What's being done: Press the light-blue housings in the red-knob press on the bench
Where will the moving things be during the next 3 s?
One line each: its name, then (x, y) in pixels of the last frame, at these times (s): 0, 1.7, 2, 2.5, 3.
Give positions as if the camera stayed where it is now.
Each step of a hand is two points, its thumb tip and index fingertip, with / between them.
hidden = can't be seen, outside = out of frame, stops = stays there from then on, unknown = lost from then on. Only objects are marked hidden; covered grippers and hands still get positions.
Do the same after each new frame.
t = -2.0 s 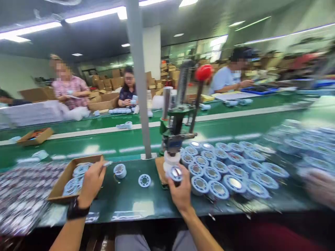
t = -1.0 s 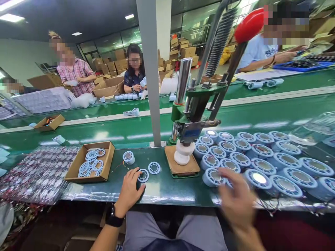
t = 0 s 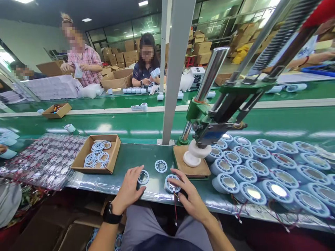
light-blue housing with wires: (172, 183) (190, 156) (195, 155) (192, 153) (192, 157)
red-knob press lever: (291, 49) (273, 62) (274, 65) (321, 58) outside
left hand: (141, 186)/(145, 168) (198, 164)/(192, 148) (206, 164)/(200, 147) (201, 164)/(195, 142) (200, 165)/(191, 144)
right hand: (180, 193)/(167, 183) outside/(271, 17) outside/(279, 11) unknown

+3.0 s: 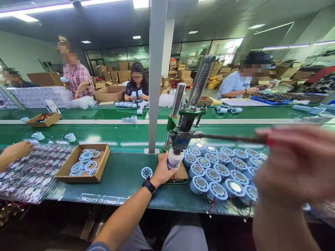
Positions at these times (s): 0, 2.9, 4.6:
left hand: (178, 169)/(172, 151) outside (108, 235)/(104, 220)
right hand: (266, 137)/(254, 128) outside outside

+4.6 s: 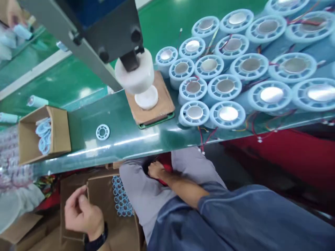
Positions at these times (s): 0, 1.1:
left hand: (91, 191)/(86, 181) (106, 132)/(101, 120)

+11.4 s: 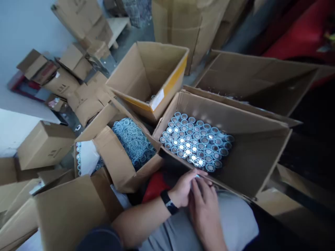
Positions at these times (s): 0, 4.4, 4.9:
left hand: (196, 170)/(207, 177) (24, 138)/(47, 131) unknown
right hand: (194, 198)/(191, 183) (22, 143)/(47, 116) unknown

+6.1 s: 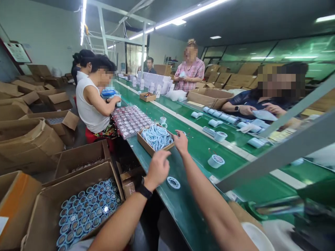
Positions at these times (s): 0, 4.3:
left hand: (166, 158)/(170, 149) (100, 168)/(104, 159)
right hand: (172, 133)/(175, 131) (90, 186)/(99, 163)

